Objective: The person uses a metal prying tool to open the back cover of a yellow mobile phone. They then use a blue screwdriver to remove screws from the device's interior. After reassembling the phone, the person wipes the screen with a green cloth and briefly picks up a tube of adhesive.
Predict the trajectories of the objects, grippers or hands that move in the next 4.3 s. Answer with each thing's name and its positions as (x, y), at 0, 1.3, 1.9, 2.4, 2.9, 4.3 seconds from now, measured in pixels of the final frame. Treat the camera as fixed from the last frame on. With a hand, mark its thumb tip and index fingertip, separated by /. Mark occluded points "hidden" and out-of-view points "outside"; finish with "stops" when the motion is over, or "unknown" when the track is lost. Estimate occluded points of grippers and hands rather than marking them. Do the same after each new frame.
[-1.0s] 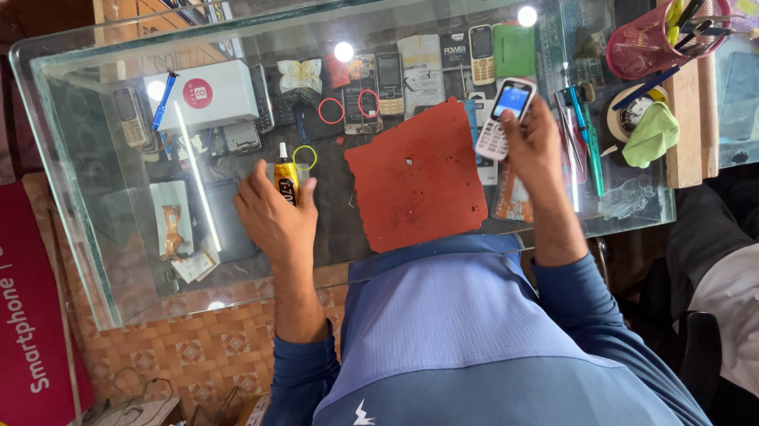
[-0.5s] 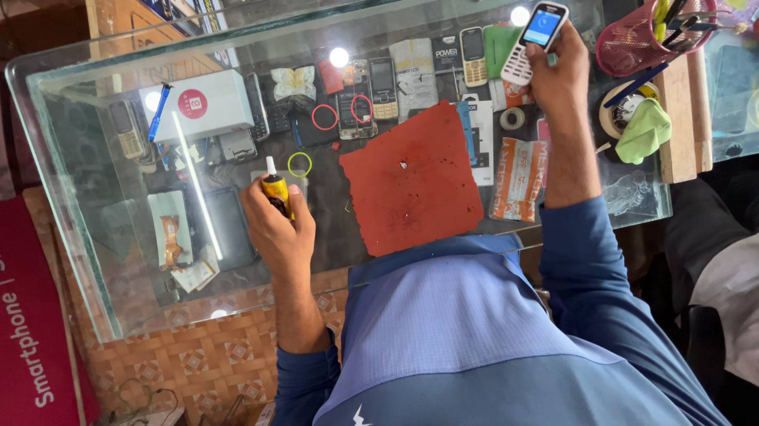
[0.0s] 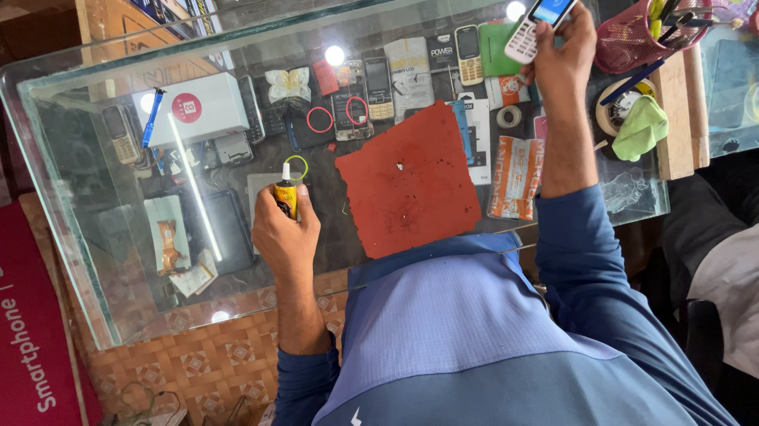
white keypad mobile phone: (540, 24) (555, 4) outside hidden hidden hidden
yellow adhesive tube: (285, 196) (301, 194) (311, 198) (375, 217) (397, 222) (433, 227)
left hand: (302, 186)/(280, 188) (316, 181)/(292, 185) (329, 185)/(307, 189) (379, 211)/(361, 211) (396, 217)/(381, 218) (437, 229)/(425, 222)
right hand: (545, 24)/(557, 7) outside outside (395, 211)/(405, 208) (414, 223)/(420, 220) (461, 224)/(469, 217)

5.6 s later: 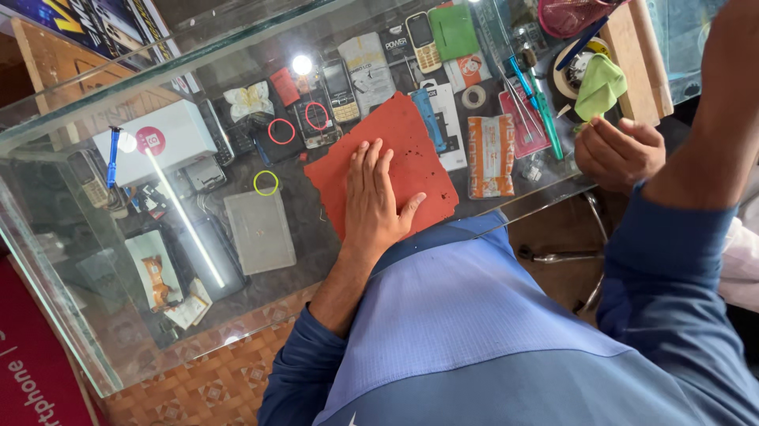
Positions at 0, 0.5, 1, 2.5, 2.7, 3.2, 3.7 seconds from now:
bunch of thin blue and teal repair tools: (537, 106) (537, 106) (537, 106) (537, 106) (537, 106) (521, 110) (513, 120)
left hand: (425, 194)/(387, 149) (423, 185)/(390, 148) (424, 177)/(385, 133) (359, 157)/(369, 142) (358, 155)/(369, 143) (361, 147)/(365, 140) (357, 141)/(360, 138)

